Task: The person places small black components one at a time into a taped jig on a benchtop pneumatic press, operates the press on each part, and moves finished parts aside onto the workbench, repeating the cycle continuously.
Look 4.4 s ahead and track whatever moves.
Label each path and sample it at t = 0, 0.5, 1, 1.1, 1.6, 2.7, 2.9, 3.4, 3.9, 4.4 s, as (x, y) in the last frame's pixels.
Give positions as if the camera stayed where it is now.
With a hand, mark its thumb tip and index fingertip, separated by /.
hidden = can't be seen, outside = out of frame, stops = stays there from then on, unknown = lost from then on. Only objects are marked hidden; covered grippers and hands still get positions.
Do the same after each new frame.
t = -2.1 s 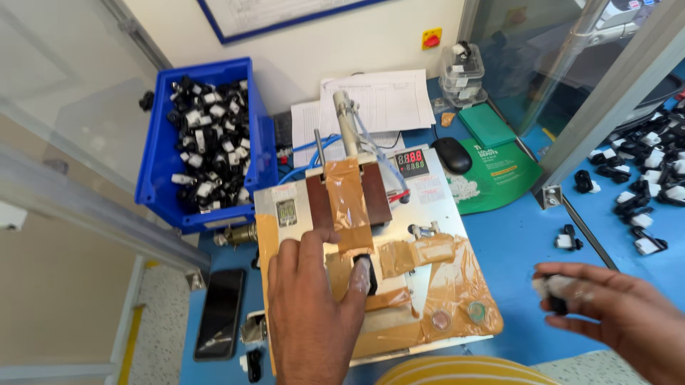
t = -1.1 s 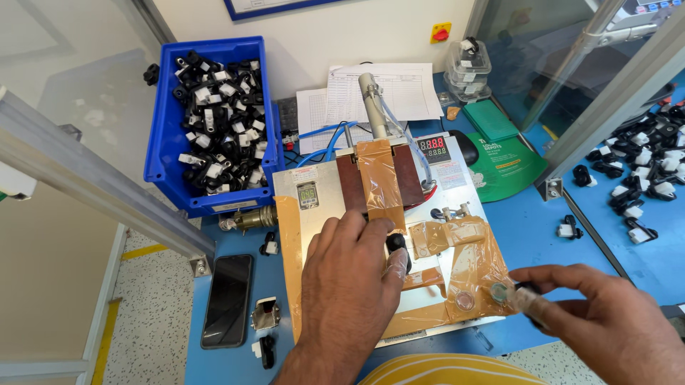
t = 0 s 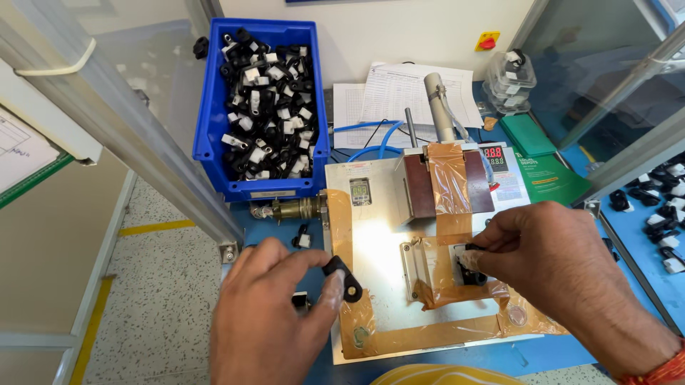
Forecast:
black plastic switch with white connector: (472, 267) (521, 299) outside outside (470, 265) (465, 265) stops
left hand: (340, 275)/(324, 252) (267, 23)/outside (358, 332)/(321, 293) (359, 338)/(321, 299) (362, 338)/(317, 304) (337, 284)/(285, 246) (345, 289)/(293, 248) (380, 289)/(327, 238) (438, 274)/(388, 217) (458, 261)/(410, 204)
right hand: (473, 261)/(481, 252) (521, 303)/(538, 278) outside/(527, 317) (546, 383)/(523, 317) (475, 261)/(484, 248) (452, 257)/(464, 249) (461, 259)/(472, 244) (543, 312)/(566, 326) (527, 315)/(553, 325) (517, 317)/(545, 320)

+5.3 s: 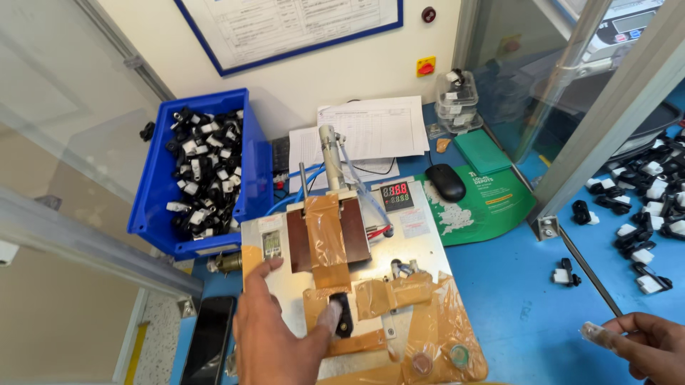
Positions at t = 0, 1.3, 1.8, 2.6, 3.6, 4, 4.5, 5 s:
black plastic switch with white connector: (341, 314) (339, 316) (343, 313) (350, 310) (364, 317) (206, 265) (222, 307) (232, 336)
black plastic switch with white connector: (565, 275) (540, 322) (534, 344) (526, 339) (460, 366) (388, 303) (397, 300) (397, 297)
left hand: (334, 303)/(272, 259) (335, 313)/(284, 252) (341, 308)/(295, 246) (308, 335)/(288, 292) (349, 312)/(344, 301) (173, 284)/(157, 261) (194, 159)/(147, 148) (174, 210)/(155, 196)
right hand: (586, 323)/(610, 333) (554, 305)/(538, 308) (534, 320)/(526, 327) (487, 349)/(524, 338) (452, 363)/(469, 353) (361, 304)/(378, 290) (359, 306)/(377, 293) (517, 371)/(547, 362)

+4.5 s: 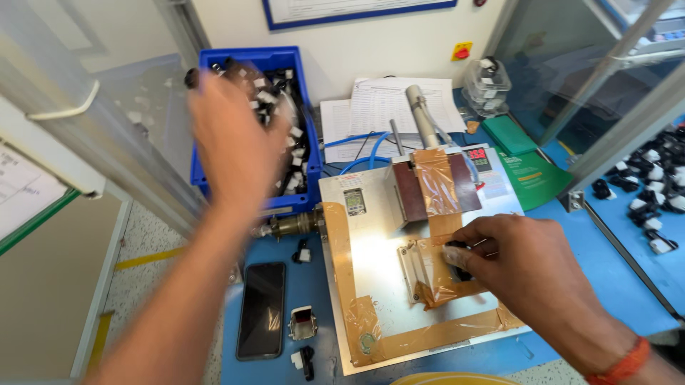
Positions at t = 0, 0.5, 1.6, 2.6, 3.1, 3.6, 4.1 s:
black plastic switch with white connector: (323, 258) (309, 295) (261, 283) hidden hidden hidden hidden
black plastic switch with white connector: (459, 261) (442, 263) (442, 263) (424, 267) (415, 271) (410, 270) (419, 270)
black plastic switch with white connector: (664, 245) (664, 245) (664, 245) (664, 245) (664, 245) (637, 249) (615, 253)
left hand: (292, 103)/(243, 86) (249, 161)/(230, 144) (273, 283)/(239, 272) (444, 253)/(404, 236) (436, 255)/(400, 234) (429, 257)/(394, 235) (430, 256)/(394, 232)
right hand: (457, 257)/(468, 248) (561, 322)/(578, 315) (553, 304)/(560, 310) (546, 300)/(553, 312) (562, 297)/(574, 311) unknown

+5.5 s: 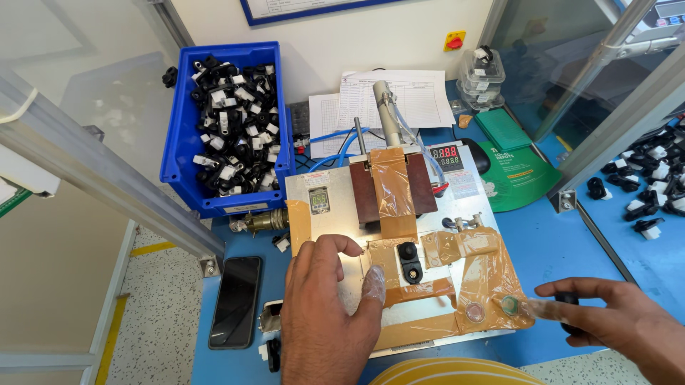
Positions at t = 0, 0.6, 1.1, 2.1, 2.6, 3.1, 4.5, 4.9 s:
black plastic switch with white connector: (410, 263) (410, 263) (410, 262) (311, 281) (227, 76) hidden hidden hidden
black plastic switch with white connector: (568, 311) (583, 309) (518, 351) (423, 264) (416, 263) (416, 263) (399, 270) (394, 271)
left hand: (380, 278)/(355, 252) (377, 279)/(358, 249) (411, 276)/(399, 244) (301, 279)/(287, 261) (208, 79)/(194, 80) (212, 147)/(216, 151) (400, 253)/(366, 246) (394, 260)/(354, 260)
right hand: (538, 304)/(550, 301) (543, 297)/(565, 297) (537, 359)/(528, 338) (411, 256)/(420, 244) (524, 310)/(543, 302) (539, 324)/(554, 333) (500, 314)/(528, 315) (541, 290)/(550, 291)

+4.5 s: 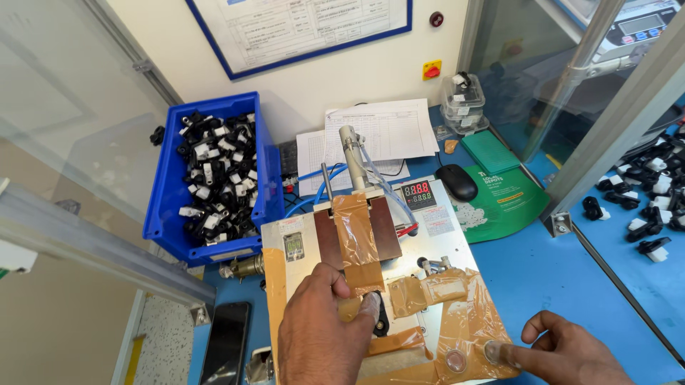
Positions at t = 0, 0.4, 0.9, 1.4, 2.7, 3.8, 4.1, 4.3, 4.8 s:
black plastic switch with white connector: (379, 314) (372, 316) (367, 317) (365, 317) (378, 312) (293, 214) (297, 330) (237, 199) (245, 112)
black plastic switch with white connector: (655, 249) (655, 249) (655, 249) hidden (554, 330) (388, 325) (370, 315) (370, 316) (374, 310)
left hand: (375, 298)/(339, 293) (370, 305)/(326, 309) (365, 305)/(326, 296) (357, 313)/(330, 300) (359, 310)/(341, 293) (250, 255)/(231, 227) (260, 328)/(251, 309) (225, 202)/(219, 201) (279, 254)/(265, 228)
right hand: (503, 350)/(536, 350) (548, 321)/(559, 320) (591, 290)/(593, 286) (577, 278)/(584, 271) (520, 345)/(554, 320) (418, 317)/(430, 304) (388, 302)/(398, 288) (383, 303)/(396, 286) (537, 347)/(556, 352)

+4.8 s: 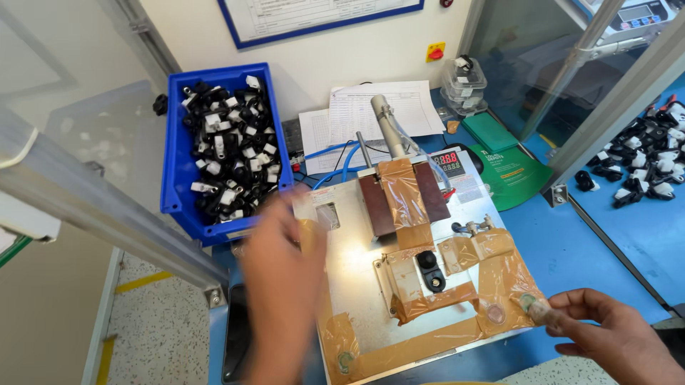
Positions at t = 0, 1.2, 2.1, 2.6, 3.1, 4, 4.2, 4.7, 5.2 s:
black plastic switch with white connector: (431, 272) (431, 272) (428, 272) (415, 276) (413, 277) (429, 270) stops
black plastic switch with white connector: (626, 197) (626, 197) (626, 197) (626, 197) (596, 232) (544, 294) (547, 294) (575, 290) (523, 344)
left hand: (322, 220)/(304, 196) (433, 264)/(393, 246) (412, 261)/(364, 259) (398, 269)/(357, 267) (398, 271)/(362, 261) (420, 273)/(388, 259) (413, 281)/(384, 265) (425, 279)/(405, 249) (429, 271)/(419, 260)
right hand: (542, 305)/(556, 309) (514, 313)/(535, 306) (588, 274)/(603, 283) unknown

